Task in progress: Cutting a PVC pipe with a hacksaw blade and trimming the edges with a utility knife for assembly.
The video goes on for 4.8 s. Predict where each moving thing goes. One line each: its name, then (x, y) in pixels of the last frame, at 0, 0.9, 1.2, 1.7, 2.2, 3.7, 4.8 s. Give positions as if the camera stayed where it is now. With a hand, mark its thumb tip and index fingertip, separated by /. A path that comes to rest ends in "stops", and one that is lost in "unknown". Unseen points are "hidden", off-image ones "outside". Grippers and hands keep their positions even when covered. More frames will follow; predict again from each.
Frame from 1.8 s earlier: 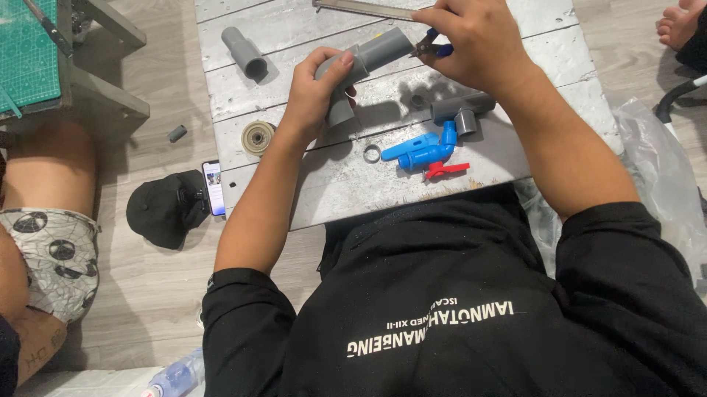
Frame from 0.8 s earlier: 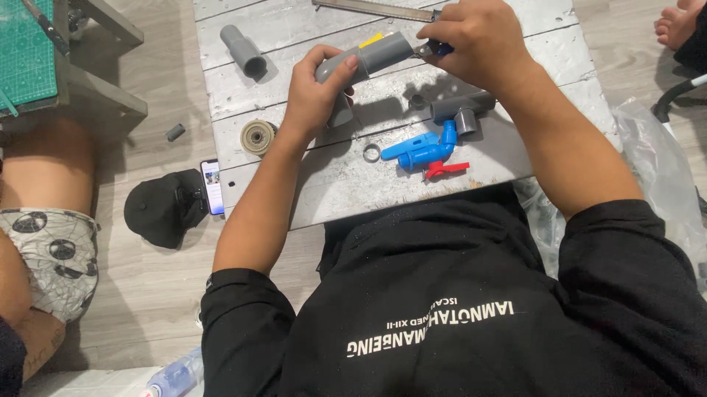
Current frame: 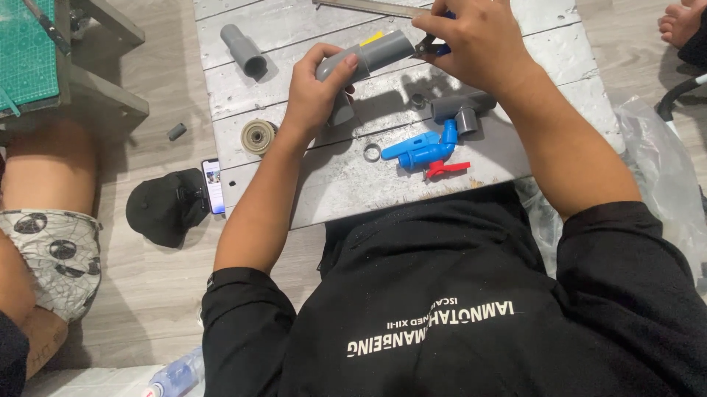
gray PVC pipe with tee fitting: (358, 62) (359, 61) (358, 61) (357, 59) (357, 58) (343, 46) (340, 47)
blue-handled flush cutters: (433, 46) (434, 47) (434, 47) (434, 47) (434, 45) (436, 40) (418, 23)
left hand: (353, 62)/(350, 62) (354, 62)/(351, 64) (353, 61)/(351, 62) (352, 61)/(349, 60) (352, 60)/(349, 60) (341, 54)/(343, 42) (347, 66)/(330, 24)
right hand: (428, 47)/(420, 23) (427, 49)/(421, 28) (427, 46)/(420, 27) (430, 47)/(423, 38) (429, 45)/(418, 25) (408, 45)/(425, 32) (419, 42)/(388, 14)

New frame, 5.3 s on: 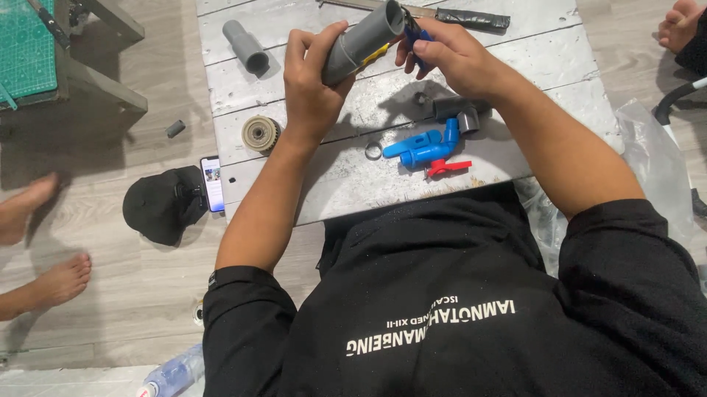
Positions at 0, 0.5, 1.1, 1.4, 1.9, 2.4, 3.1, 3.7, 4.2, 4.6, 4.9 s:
gray PVC pipe with tee fitting: (352, 50) (351, 52) (353, 53) (354, 55) (358, 60) (361, 58) (364, 61) stops
blue-handled flush cutters: (418, 37) (424, 39) (433, 43) (433, 44) (434, 53) (438, 50) (442, 62) stops
left hand: (355, 66)/(344, 23) (349, 64)/(345, 27) (357, 69)/(350, 30) (353, 70)/(350, 32) (348, 75)/(355, 36) (356, 83)/(360, 36) (353, 87)/(364, 37) (352, 86)/(366, 44) (353, 91)/(364, 44) (353, 90)/(364, 43) (348, 86)/(362, 42)
right hand: (420, 51)/(395, 44) (417, 54)/(403, 48) (411, 54)/(425, 52) (415, 64)/(415, 45) (412, 74)/(425, 68) (413, 67)/(423, 59) (438, 56)/(422, 78) (435, 82)/(433, 86) (430, 105)/(434, 80) (429, 97)/(434, 77) (428, 85)/(436, 69)

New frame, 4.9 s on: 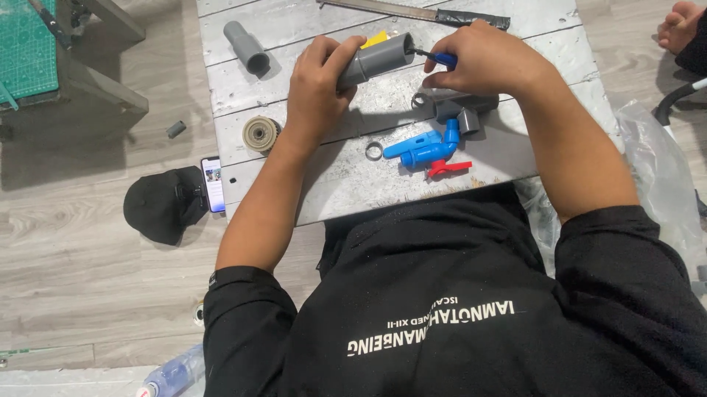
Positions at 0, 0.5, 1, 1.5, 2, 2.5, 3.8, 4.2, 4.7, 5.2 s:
gray PVC pipe with tee fitting: (366, 63) (368, 63) (358, 52) (362, 55) (364, 56) (365, 59) (365, 60) (363, 60) (351, 38) (327, 25)
blue-handled flush cutters: (442, 58) (438, 53) (442, 41) (441, 49) (440, 48) (442, 54) (441, 49) (441, 48) (438, 56) (439, 67)
left hand: (348, 84)/(361, 39) (348, 82)/(363, 39) (351, 70)/(354, 29) (354, 74)/(360, 30) (354, 79)/(360, 29) (351, 73)/(361, 33) (347, 82)/(361, 36) (349, 84)/(355, 28) (354, 67)/(337, 25) (340, 46)/(316, 19)
right hand: (428, 83)/(436, 66) (432, 74)/(443, 50) (422, 71)/(422, 45) (429, 78)/(419, 57) (432, 73)/(420, 63) (424, 80)/(429, 70) (422, 76)/(429, 50) (420, 73)/(433, 52) (420, 74)/(436, 38) (462, 25)/(463, 2)

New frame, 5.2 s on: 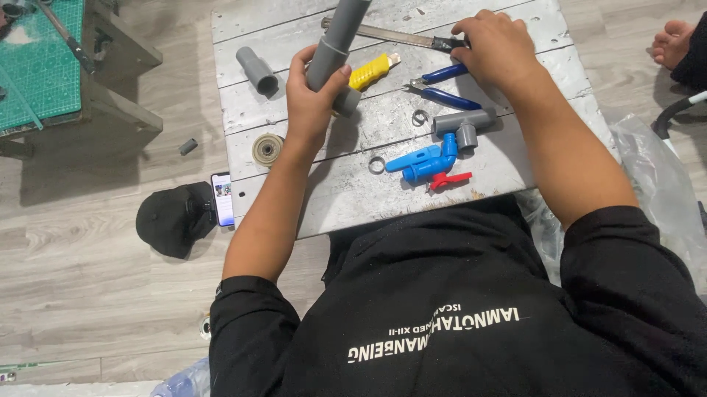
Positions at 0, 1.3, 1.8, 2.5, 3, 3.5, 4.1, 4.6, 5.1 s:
gray PVC pipe with tee fitting: (333, 53) (327, 54) (309, 51) (343, 45) (346, 45) (325, 56) (330, 51) (298, 42) (301, 43)
hacksaw blade with black taped handle: (418, 40) (398, 21) (401, 21) (371, 33) (364, 42) (353, 55) (350, 60) (354, 47) (358, 42)
left hand: (345, 72)/(323, 48) (332, 64)/(331, 50) (312, 59)/(318, 46) (352, 71)/(346, 51) (355, 71)/(348, 47) (350, 75)/(321, 45) (346, 69)/(325, 38) (326, 61)/(304, 40) (321, 69)/(303, 46)
right hand: (458, 51)/(459, 31) (425, 33)/(429, 36) (424, 35)/(430, 34) (438, 38)/(438, 38) (429, 49)/(427, 46) (413, 64)/(411, 55) (414, 76)/(411, 59) (419, 65)/(426, 59) (426, 55)/(431, 63)

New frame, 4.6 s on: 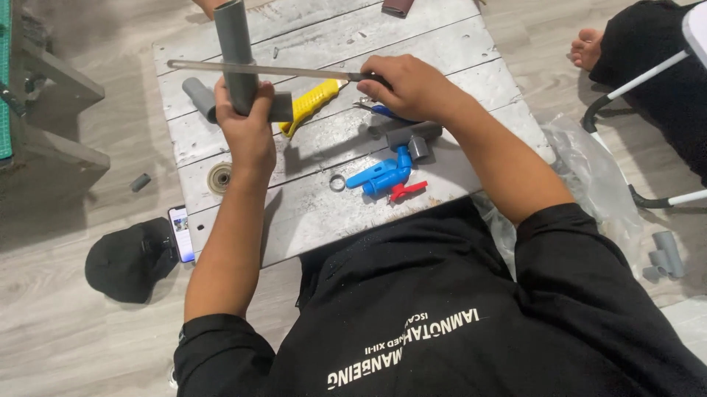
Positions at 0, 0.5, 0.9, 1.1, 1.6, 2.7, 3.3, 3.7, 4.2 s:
gray PVC pipe with tee fitting: (240, 71) (243, 71) (301, 87) (268, 79) (303, 86) (260, 73) (287, 80) (294, 84) (291, 79)
hacksaw blade with black taped handle: (298, 72) (302, 67) (293, 82) (299, 74) (289, 87) (297, 73) (297, 81) (297, 84) (295, 68)
left hand: (270, 87)/(246, 68) (266, 95)/(246, 74) (313, 115)/(297, 89) (286, 104)/(274, 80) (316, 113)/(298, 88) (281, 103)/(263, 76) (305, 109)/(286, 90) (310, 110)/(291, 89) (306, 105)/(290, 83)
right hand: (361, 85)/(367, 80) (366, 76)/(373, 83) (356, 91)/(361, 97) (359, 82)/(366, 89) (352, 90)/(357, 88) (356, 85)/(366, 85) (356, 91)/(365, 89) (351, 97)/(368, 90) (352, 90)/(360, 82)

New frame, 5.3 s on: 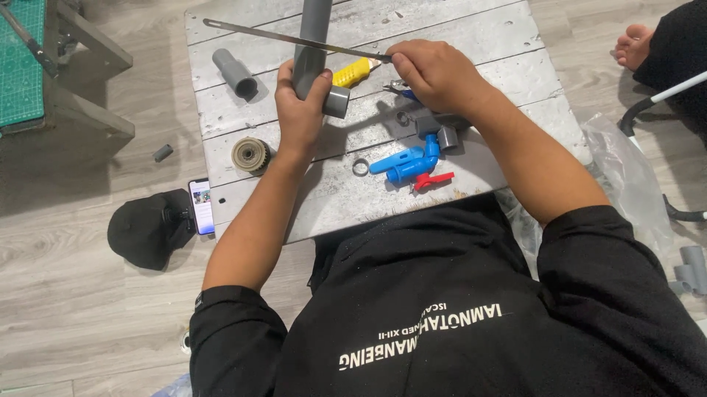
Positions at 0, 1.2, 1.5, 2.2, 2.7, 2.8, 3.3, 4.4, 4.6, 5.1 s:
gray PVC pipe with tee fitting: (312, 53) (329, 58) (321, 54) (310, 51) (321, 62) (321, 62) (340, 66) (320, 60) (330, 64) (326, 61)
hacksaw blade with black taped handle: (334, 49) (328, 53) (331, 50) (329, 56) (330, 64) (329, 64) (359, 71) (330, 65) (327, 66) (328, 58)
left hand: (325, 77)/(312, 60) (339, 89)/(323, 63) (331, 74)/(315, 56) (314, 66)/(313, 59) (321, 65)/(327, 73) (320, 65)/(325, 72) (354, 92)/(334, 57) (340, 85)/(314, 42) (348, 89)/(325, 45) (338, 89)/(318, 41)
right hand: (399, 58)/(391, 56) (393, 80)/(384, 72) (397, 76)/(385, 70) (397, 78)/(387, 72) (394, 84)/(385, 78) (393, 85)/(383, 78) (396, 77)/(384, 67) (396, 77)/(404, 81) (394, 79)/(402, 83) (395, 72)/(400, 79)

